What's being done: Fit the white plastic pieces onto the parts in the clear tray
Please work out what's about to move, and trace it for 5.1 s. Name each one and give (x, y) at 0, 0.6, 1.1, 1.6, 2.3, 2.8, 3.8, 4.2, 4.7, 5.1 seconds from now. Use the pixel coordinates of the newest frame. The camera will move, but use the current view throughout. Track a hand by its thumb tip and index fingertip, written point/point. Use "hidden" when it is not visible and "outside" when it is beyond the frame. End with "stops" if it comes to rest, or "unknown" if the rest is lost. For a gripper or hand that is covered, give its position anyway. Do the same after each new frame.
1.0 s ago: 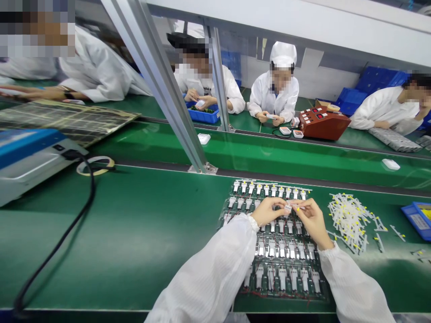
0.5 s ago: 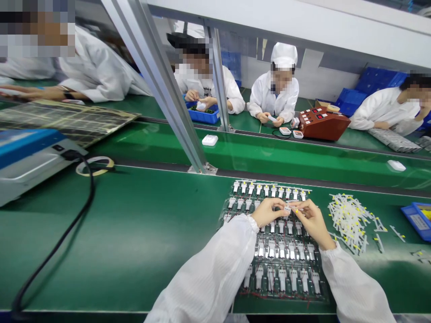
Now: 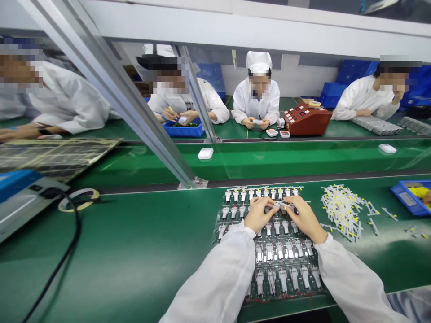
white plastic part: (277, 205) (271, 207) (267, 209) hidden hidden hidden hidden hidden hidden hidden
white plastic part: hidden hidden hidden hidden (270, 201) (273, 206) (277, 208) stops
white strip with yellow tab: (284, 205) (278, 205) (262, 203) stops
white strip with yellow tab: hidden hidden hidden hidden (323, 223) (283, 202) stops
left hand: (277, 208)/(275, 206) (276, 207)/(272, 201) (269, 213)/(268, 207) (269, 217)/(269, 211) (273, 205)/(269, 196) (278, 211)/(273, 208) (279, 212)/(278, 214) stops
right hand: (287, 207)/(283, 203) (289, 206)/(283, 205) (305, 200)/(300, 198) (327, 195)/(324, 191) (326, 227)/(321, 225) (286, 201)/(289, 198) (285, 206)/(282, 205) (284, 207)/(282, 206) stops

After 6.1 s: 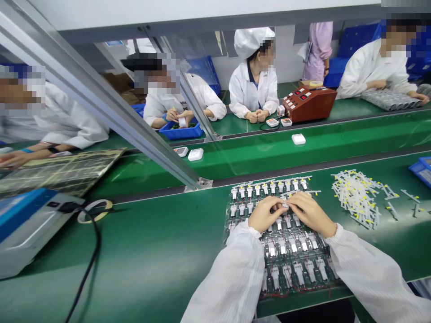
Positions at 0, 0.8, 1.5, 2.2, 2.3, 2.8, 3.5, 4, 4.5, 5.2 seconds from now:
white plastic part: (285, 204) (272, 201) (263, 207) stops
white strip with yellow tab: (286, 200) (272, 195) hidden hidden hidden hidden hidden hidden hidden hidden
white strip with yellow tab: hidden hidden hidden hidden hidden (340, 180) (324, 183) (314, 187) (313, 186) (308, 185)
left hand: (288, 209)/(287, 206) (277, 200)/(274, 195) (269, 207)/(266, 202) (271, 211)/(266, 202) (272, 211)/(266, 202) (272, 211)/(266, 202) (271, 210)/(264, 201) (270, 210)/(267, 200) (269, 210)/(268, 201) (269, 211)/(269, 204)
right hand: (291, 206)/(283, 205) (293, 203)/(286, 200) (305, 197)/(300, 193) (338, 180)/(334, 177) (337, 181)/(335, 180) (335, 184)/(335, 186) (329, 181)/(328, 180) (317, 188)/(317, 183) (316, 188)/(317, 183) (312, 192)/(308, 183)

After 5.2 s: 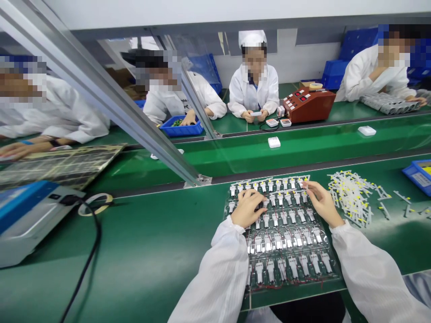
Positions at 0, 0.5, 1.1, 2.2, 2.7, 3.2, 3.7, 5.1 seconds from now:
white plastic part: hidden (269, 200) (271, 203) (269, 203) (262, 199) (259, 200) (256, 202) hidden
white strip with yellow tab: (304, 184) (287, 193) (274, 198) (271, 199) (266, 195) (261, 195) (256, 196) hidden
left hand: (266, 209)/(266, 202) (269, 204)/(268, 200) (272, 209)/(273, 205) (272, 208)/(272, 205) (265, 200)/(262, 199) (265, 204)/(264, 192) (257, 204)/(258, 197) (260, 209)/(255, 202)
right hand: (308, 191)/(304, 182) (292, 194)/(286, 193) (279, 206)/(267, 196) (277, 206)/(264, 200) (281, 202)/(274, 193) (282, 202)/(274, 197) (285, 200)/(279, 196) (324, 190)/(323, 192)

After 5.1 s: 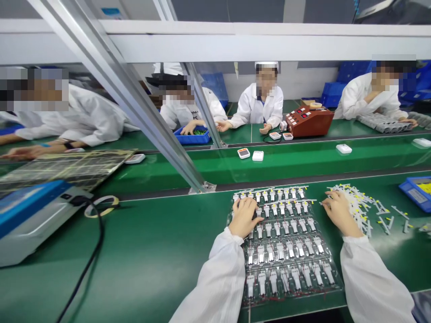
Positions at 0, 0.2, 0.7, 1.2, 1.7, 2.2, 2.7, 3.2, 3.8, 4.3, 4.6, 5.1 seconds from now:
white plastic part: hidden hidden (258, 210) (270, 215) (270, 216) (266, 213) (268, 211) (269, 210) (256, 207) hidden hidden hidden
white strip with yellow tab: (324, 202) (323, 202) (311, 200) (275, 210) (273, 213) (270, 211) (271, 208) (271, 207) (260, 204) hidden hidden hidden
left hand: (262, 218)/(258, 210) (262, 217)/(257, 212) (267, 215)/(262, 210) (274, 220)/(271, 213) (273, 220)/(268, 216) (268, 213)/(264, 209) (271, 215)/(268, 207) (270, 213)/(268, 209) (260, 207)/(257, 207) (259, 210)/(256, 207) (255, 207)/(254, 206) (250, 215)/(250, 211)
right hand: (324, 202)/(323, 204) (323, 202)/(322, 204) (311, 197)/(310, 196) (277, 212)/(273, 211) (276, 215)/(271, 216) (274, 216)/(269, 217) (275, 215)/(270, 215) (275, 216)/(269, 213) (281, 211)/(276, 208) (284, 211)/(278, 208) (320, 203)/(318, 201) (323, 200)/(322, 199)

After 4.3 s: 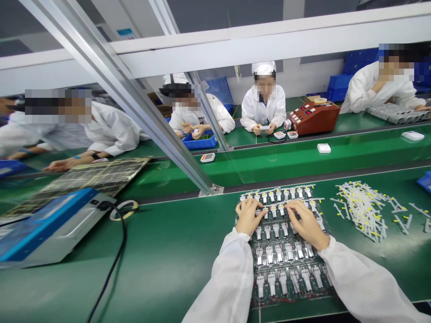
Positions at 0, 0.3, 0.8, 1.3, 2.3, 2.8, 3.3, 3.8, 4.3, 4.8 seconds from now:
white strip with yellow tab: hidden hidden (331, 199) (316, 201) (322, 200) (261, 207) stops
left hand: (266, 210)/(262, 207) (261, 208)/(260, 206) (256, 215)/(257, 212) (257, 219)/(257, 212) (259, 219)/(257, 212) (260, 216)/(256, 211) stops
right hand: (290, 211)/(284, 209) (328, 202)/(326, 200) (331, 199)/(330, 198) (318, 205)/(315, 204) (323, 203)/(323, 199) (261, 206)/(262, 204) (261, 206)/(261, 207) stops

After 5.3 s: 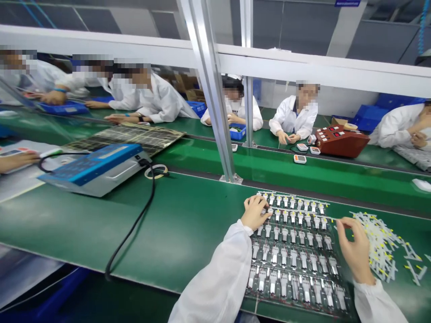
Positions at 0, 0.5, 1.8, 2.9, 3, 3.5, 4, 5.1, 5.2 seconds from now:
white plastic part: hidden hidden hidden (282, 224) (288, 228) (288, 227) (287, 227) (252, 225) (252, 227)
white strip with yellow tab: hidden hidden (337, 233) (292, 219) (290, 223) (290, 224) (289, 224) hidden hidden
left hand: (271, 214)/(268, 209) (262, 216)/(261, 207) (262, 217)/(263, 211) (284, 230)/(282, 225) (288, 234)/(286, 229) (288, 231)/(287, 227) (288, 231)/(286, 228) (263, 212)/(261, 204) (263, 213)/(261, 204)

